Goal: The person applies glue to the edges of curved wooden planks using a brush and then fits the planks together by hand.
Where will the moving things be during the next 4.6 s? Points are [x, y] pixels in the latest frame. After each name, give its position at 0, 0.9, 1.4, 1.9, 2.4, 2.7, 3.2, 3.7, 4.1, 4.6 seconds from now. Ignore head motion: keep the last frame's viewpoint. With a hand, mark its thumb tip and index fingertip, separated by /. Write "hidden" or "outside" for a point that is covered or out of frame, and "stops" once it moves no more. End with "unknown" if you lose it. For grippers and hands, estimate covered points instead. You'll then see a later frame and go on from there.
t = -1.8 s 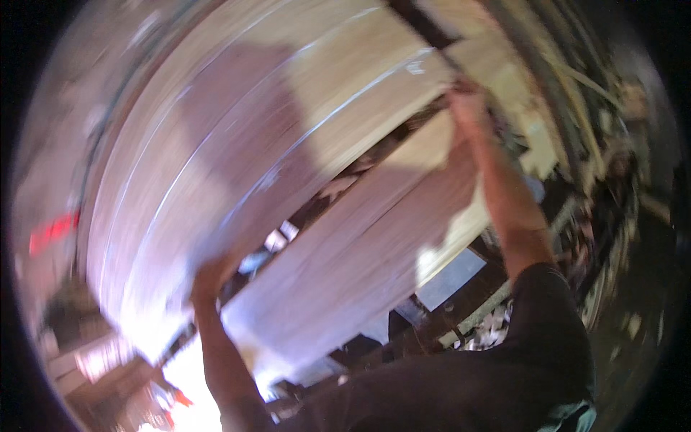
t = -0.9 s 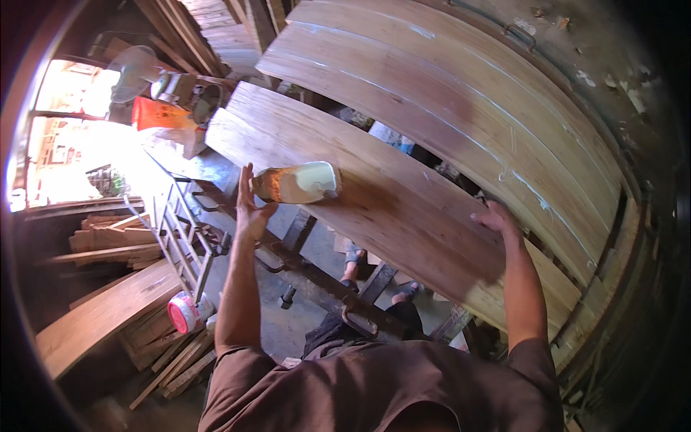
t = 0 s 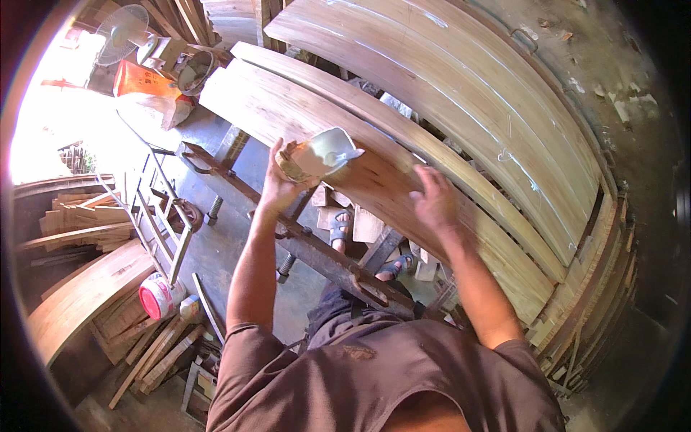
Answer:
cut plastic glue container with wooden handle: [317, 156] [348, 171] [345, 160] [351, 123] [297, 95] [260, 96] [302, 134] [431, 183] [492, 224] [525, 230]
glue brush: [343, 157] [375, 166] [374, 167] [412, 129] [366, 84] [338, 69] [449, 154] [517, 226] [515, 238] [520, 238]
left hand: [319, 181]/[285, 140] [348, 193]/[328, 160] [344, 184]/[325, 150] [351, 142]/[332, 111] [301, 111]/[277, 97] [272, 110]/[245, 100] [308, 154]/[278, 138] [425, 207]/[408, 170] [482, 242]/[485, 208] [514, 244]/[522, 214]
right hand: [417, 193]/[420, 166] [391, 179]/[389, 173] [391, 165]/[385, 170] [443, 140]/[433, 136] [394, 83]/[389, 88] [361, 65]/[358, 67] [464, 163]/[464, 155] [521, 244]/[523, 235] [523, 258]/[527, 248] [527, 250]/[524, 244]

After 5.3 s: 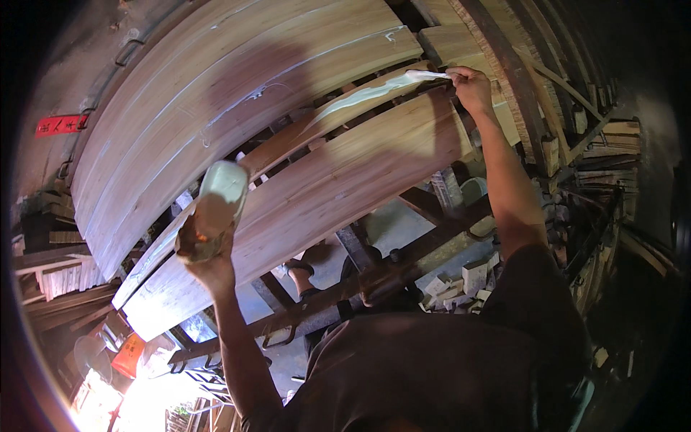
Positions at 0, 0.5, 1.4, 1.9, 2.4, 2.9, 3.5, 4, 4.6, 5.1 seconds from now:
cut plastic glue container with wooden handle: [214, 211] [185, 268] [180, 304] [168, 315] [164, 326] [165, 336] [150, 346] [137, 339] [130, 337] [134, 343]
glue brush: [428, 76] [326, 122] [246, 162] [164, 241] [151, 247] [141, 264] [146, 234] [131, 287] [134, 314] [122, 279]
left hand: [229, 228]/[194, 217] [194, 284]/[169, 286] [190, 317]/[170, 315] [182, 324]/[160, 323] [176, 333]/[160, 329] [177, 340]/[161, 340] [158, 350]/[148, 348] [145, 345]/[136, 342] [138, 341]/[127, 339] [141, 347]/[134, 348]
right hand: [453, 74]/[447, 71] [346, 128]/[339, 121] [245, 151]/[249, 150] [167, 229]/[172, 233] [146, 236]/[151, 239] [136, 253]/[139, 256] [148, 232]/[146, 226] [131, 284]/[127, 286] [129, 309]/[130, 309] [120, 277]/[120, 274]

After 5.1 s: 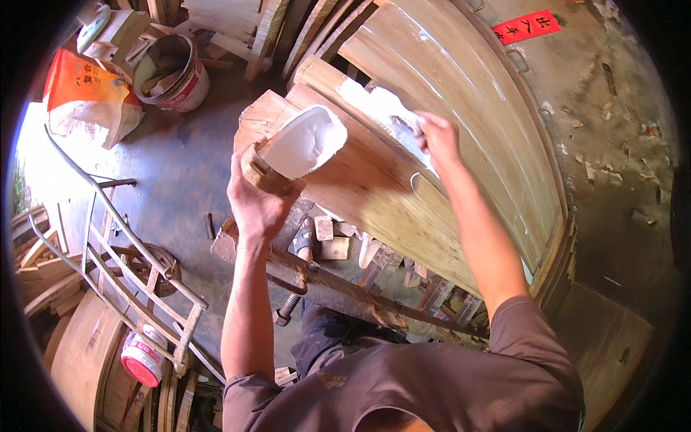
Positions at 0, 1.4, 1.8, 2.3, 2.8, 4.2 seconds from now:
cut plastic glue container with wooden handle: [296, 149] [333, 185] [359, 217] [354, 213] [352, 211] [428, 252]
glue brush: [397, 111] [428, 143] [489, 218] [372, 114] [391, 113] [492, 224]
left hand: [301, 179]/[264, 143] [338, 214]/[299, 180] [358, 242]/[329, 213] [354, 238]/[325, 204] [351, 239]/[324, 203] [419, 276]/[417, 248]
right hand: [420, 122]/[413, 114] [453, 151]/[442, 149] [504, 230]/[496, 222] [397, 125]/[386, 116] [415, 123]/[406, 116] [485, 233]/[487, 231]

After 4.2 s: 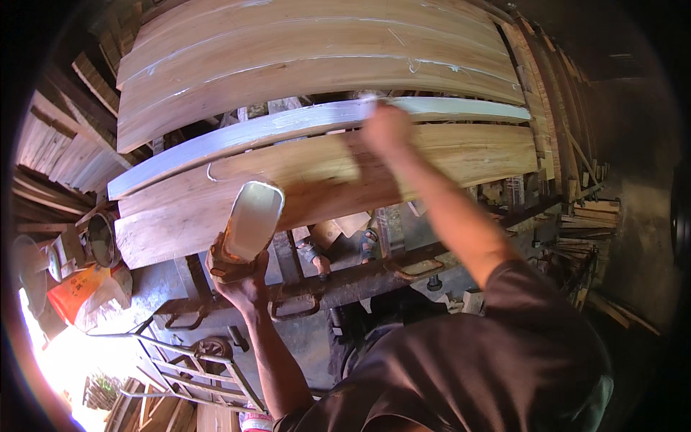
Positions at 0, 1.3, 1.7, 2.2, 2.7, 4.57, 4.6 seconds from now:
cut plastic glue container with wooden handle: [248, 227] [234, 253] [312, 249] [356, 207] [328, 203] [386, 184] [394, 182]
glue brush: [370, 105] [370, 112] [396, 89] [409, 98] [460, 98] [511, 108] [512, 107]
left hand: [263, 254]/[222, 238] [250, 274]/[209, 268] [326, 270]/[288, 265] [371, 230]/[326, 216] [344, 228]/[301, 206] [396, 211]/[365, 179] [401, 209]/[372, 178]
right hand: [370, 122]/[375, 117] [389, 107]/[388, 111] [417, 90]/[414, 92] [418, 111]/[417, 103] [463, 106]/[458, 108] [511, 109]/[507, 114] [512, 108]/[508, 114]

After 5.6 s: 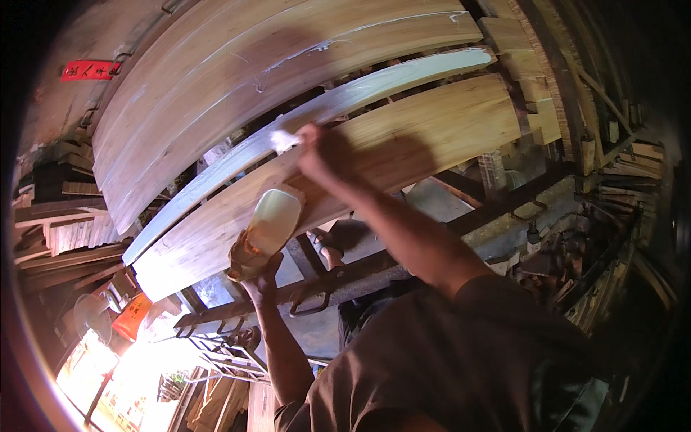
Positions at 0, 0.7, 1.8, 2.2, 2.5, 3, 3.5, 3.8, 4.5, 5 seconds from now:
cut plastic glue container with wooden handle: [268, 229] [289, 218] hidden hidden hidden hidden hidden [297, 219] [236, 258] [196, 274]
glue brush: [287, 139] [429, 64] [462, 78] [519, 53] [487, 43] [356, 89] [474, 51] [298, 111] [340, 104] [182, 196]
left hand: [279, 257]/[244, 242] [291, 244]/[262, 224] unknown
right hand: [303, 139]/[304, 138] [451, 65]/[449, 66] [481, 75]/[477, 74] [534, 57]/[534, 59] [507, 46]/[506, 47] [378, 78]/[373, 79] [489, 47]/[485, 48] [323, 95]/[319, 94] [357, 93]/[353, 94] [188, 184]/[192, 186]

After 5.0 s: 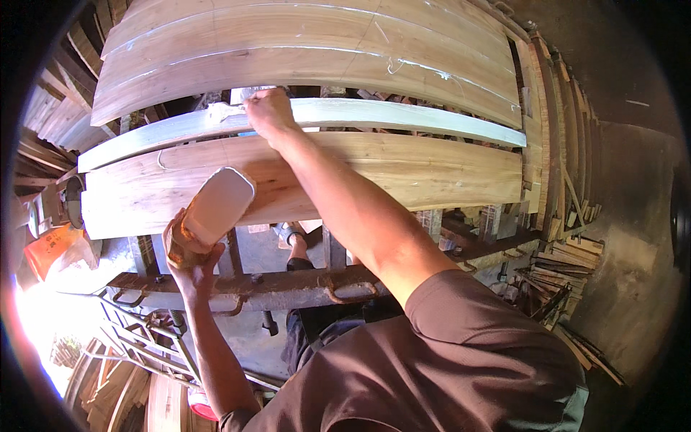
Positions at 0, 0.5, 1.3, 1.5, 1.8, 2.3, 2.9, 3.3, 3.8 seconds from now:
cut plastic glue container with wooden handle: [213, 214] [201, 213] [160, 222] [135, 227] [118, 234] [103, 233] [111, 231] [141, 226] [233, 207]
glue brush: [229, 110] [471, 126] [435, 123] [357, 114] [208, 114] [94, 145] [209, 129] [160, 195] [266, 190]
left hand: [223, 245]/[186, 214] [206, 236]/[178, 214] [177, 248]/[146, 218] [154, 248]/[126, 221] [142, 254]/[117, 228] [124, 249]/[104, 232] [134, 248]/[112, 228] [152, 246]/[131, 217] [218, 227]/[203, 196]
right hand: [251, 102]/[249, 107] [486, 125]/[484, 129] [458, 132]/[454, 129] [381, 112]/[376, 112] [223, 103]/[220, 106] [97, 133]/[99, 135] [224, 127]/[223, 127] [174, 209]/[173, 197] [258, 218]/[253, 204]

